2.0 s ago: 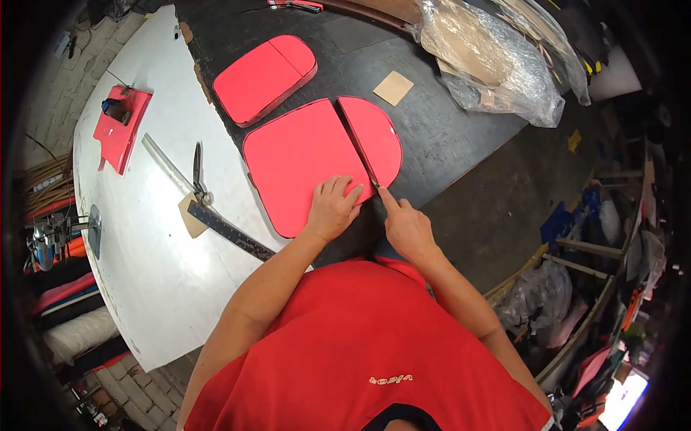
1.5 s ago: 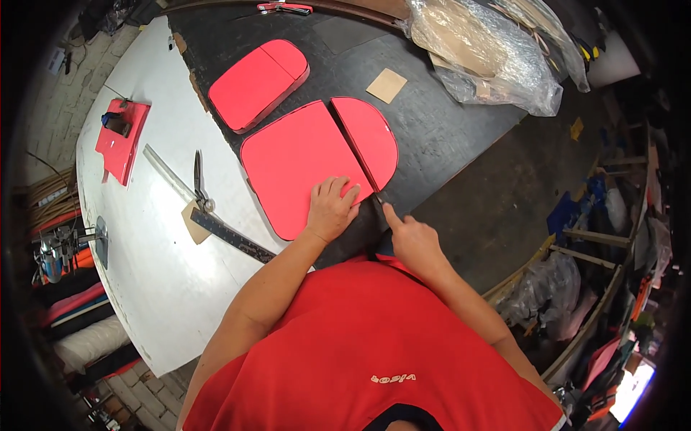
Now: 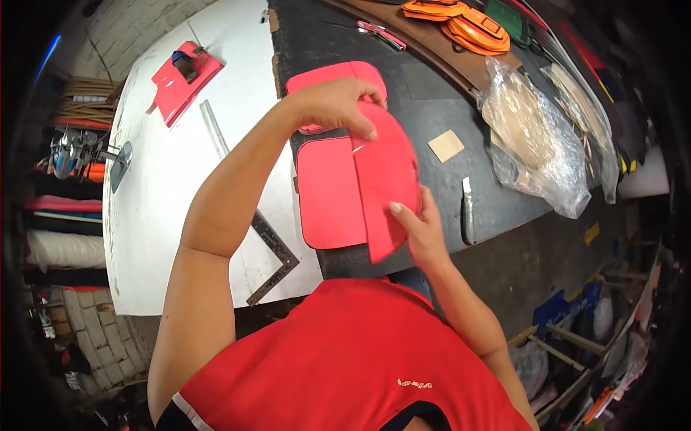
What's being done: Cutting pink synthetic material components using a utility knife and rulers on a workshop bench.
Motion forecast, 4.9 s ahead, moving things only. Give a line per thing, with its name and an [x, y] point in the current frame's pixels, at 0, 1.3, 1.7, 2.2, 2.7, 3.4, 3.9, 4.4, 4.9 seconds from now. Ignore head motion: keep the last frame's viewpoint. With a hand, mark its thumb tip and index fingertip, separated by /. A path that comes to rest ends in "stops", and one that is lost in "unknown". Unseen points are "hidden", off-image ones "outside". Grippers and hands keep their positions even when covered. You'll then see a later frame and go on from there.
large squarish pink panel stack: [337, 194] [368, 224] [458, 232] [558, 276] [603, 293] [630, 250] [640, 248] [644, 252] [664, 275]
half-round pink panel stack: [387, 178] [367, 222] [455, 228] [555, 275] [604, 288] [630, 247] [640, 245] [643, 251] [664, 274]
left hand: [372, 136]/[377, 113] [335, 227]/[318, 222] [434, 234]/[426, 216] [555, 266]/[553, 253] [610, 279]/[613, 270] [634, 241]/[635, 231] [644, 239]/[645, 232] [650, 246]/[650, 241] [670, 268]/[670, 265]
right hand: [391, 204]/[399, 188] [394, 232]/[404, 219] [476, 247]/[486, 235] [565, 291]/[567, 292] [603, 300]/[603, 301] [634, 258]/[631, 261] [643, 254]/[641, 256] [646, 258]/[643, 260] [668, 280]/[666, 282]

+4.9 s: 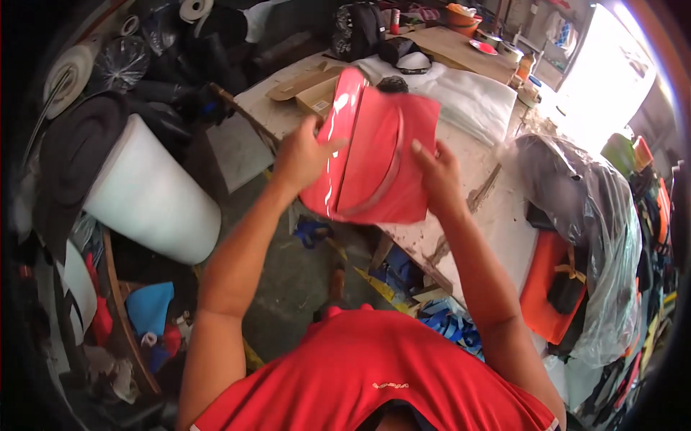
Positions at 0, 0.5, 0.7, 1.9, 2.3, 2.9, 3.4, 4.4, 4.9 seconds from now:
left hand: [345, 140]/[325, 127] [350, 159]/[346, 131] [349, 188]/[350, 161] [356, 322]/[354, 310] [473, 417]/[478, 407] [488, 416]/[491, 406] outside outside unknown
right hand: [413, 144]/[411, 140] [408, 209]/[421, 205] [414, 293]/[430, 277] outside outside outside outside unknown

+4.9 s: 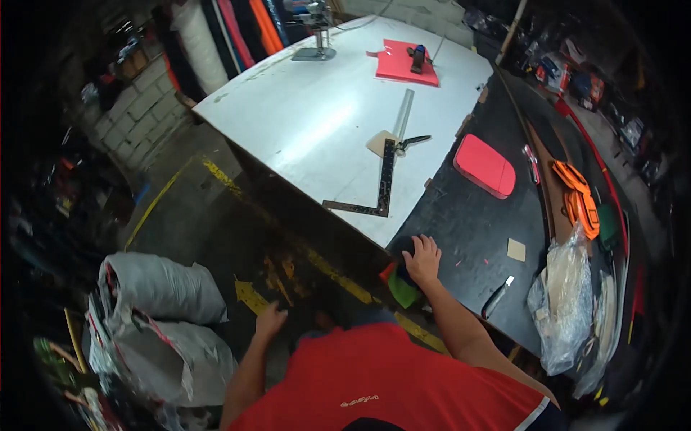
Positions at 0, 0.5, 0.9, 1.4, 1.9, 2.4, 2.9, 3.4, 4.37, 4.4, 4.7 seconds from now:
smaller rounded oblong pink panel stack: [485, 166] [485, 166] [485, 166] [485, 166] [485, 166] [486, 168] [482, 174] [449, 225] stops
black-handled utility knife: [497, 297] [497, 297] [497, 297] [497, 297] [497, 297] [497, 297] [497, 297] [497, 297] [485, 296] [482, 294] [452, 299]
long silver straight ruler: [401, 127] [401, 127] [393, 136] [377, 165] [484, 153] [470, 174] [467, 179] [440, 223] [458, 234] [458, 234] [463, 232]
black L-shaped carpenter's square: [387, 179] [370, 174] [333, 134] [324, 124] stops
small tan cardboard piece: [381, 143] [381, 143] [344, 107] [332, 102] stops
left hand: [286, 314]/[277, 306] [346, 220]/[349, 205] [316, 173]/[313, 167] [332, 172]/[333, 164] [406, 190]/[408, 185] [449, 162]/[444, 167] [445, 172]/[439, 173] [402, 223]/[396, 224] [438, 256]/[451, 230] [439, 257]/[452, 231] [439, 261]/[458, 232]
right hand: [406, 255]/[415, 238] [377, 187]/[389, 171] [362, 213]/[376, 195] [352, 242]/[372, 237] [461, 195]/[476, 196] [503, 195]/[508, 200] [499, 197]/[505, 202] [468, 257]/[477, 262] [493, 291]/[481, 293] [490, 290]/[478, 294] [446, 298]/[448, 298]

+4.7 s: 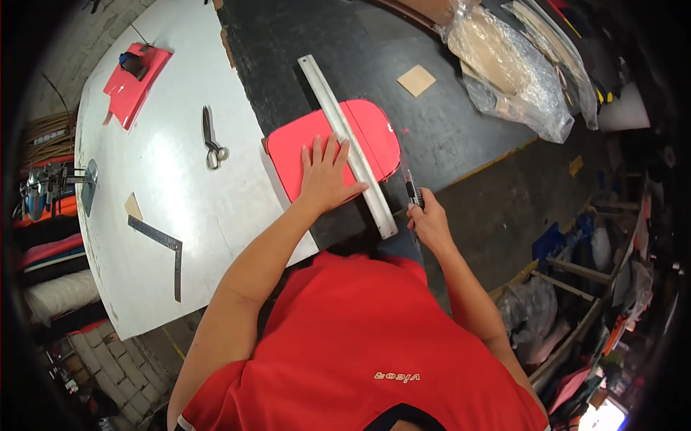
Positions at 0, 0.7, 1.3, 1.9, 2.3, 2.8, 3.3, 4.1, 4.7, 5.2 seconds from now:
black-handled utility knife: [415, 197] [395, 206] [395, 208] [400, 208] [375, 132] [355, 105] [354, 112] [397, 198] [363, 112] [355, 115]
right hand: [409, 206]/[410, 199] [402, 231]/[398, 202] [403, 232]/[396, 202] [408, 232]/[403, 200] [384, 150]/[377, 122] [366, 117]/[358, 98] [366, 118]/[354, 105] [413, 227]/[405, 198] [374, 123]/[366, 104] [366, 121]/[354, 109]

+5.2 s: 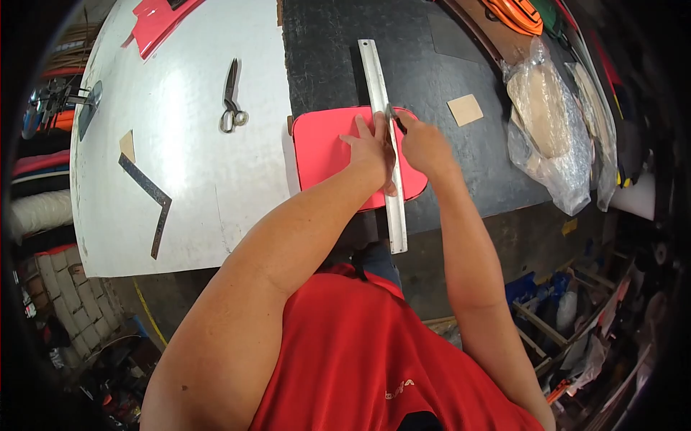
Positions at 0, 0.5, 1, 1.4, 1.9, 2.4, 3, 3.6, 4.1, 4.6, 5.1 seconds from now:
black-handled utility knife: [399, 124] [408, 192] [433, 186] [408, 123] [409, 124] [401, 126] [411, 216] [413, 126] [400, 128] [406, 195] [411, 229]
left hand: [386, 193]/[382, 140] [387, 195]/[381, 126] unknown
right hand: [410, 135]/[401, 117] [419, 224]/[417, 192] [440, 213]/[443, 179] [417, 141]/[413, 116] [420, 138]/[414, 116] [413, 140]/[404, 120] [417, 246]/[417, 216] [424, 144]/[419, 119] [411, 136]/[401, 118] [420, 228]/[415, 195] [424, 260]/[419, 230]

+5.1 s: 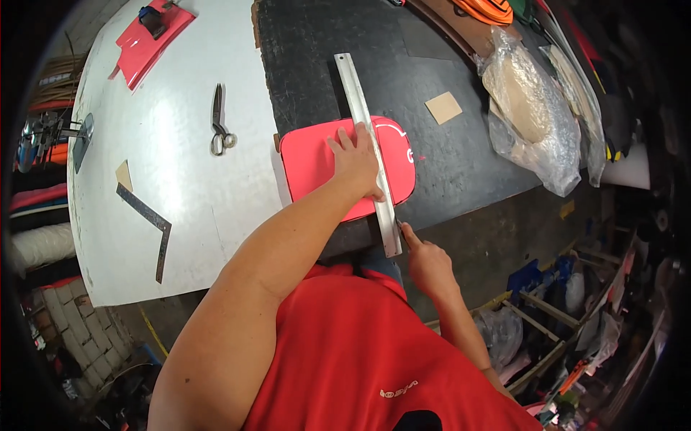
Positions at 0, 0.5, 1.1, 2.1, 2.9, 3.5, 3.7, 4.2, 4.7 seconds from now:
black-handled utility knife: [402, 228] [394, 147] [380, 133] [406, 158] [393, 128] [381, 133] [381, 130] [399, 215] [412, 172]
left hand: [375, 201]/[364, 137] [373, 199]/[362, 137] [374, 200]/[366, 155] [374, 196]/[361, 137] [378, 199]/[363, 154] [376, 197]/[365, 154] [377, 195]/[365, 150] [375, 202]/[362, 137] [374, 196]/[361, 142]
right hand: [418, 257]/[410, 228] [397, 164]/[394, 138] [390, 144]/[383, 128] [417, 181]/[412, 152] [404, 137]/[394, 118] [392, 144]/[384, 125] [394, 137]/[383, 125] [409, 238]/[405, 212] [422, 196]/[419, 161]

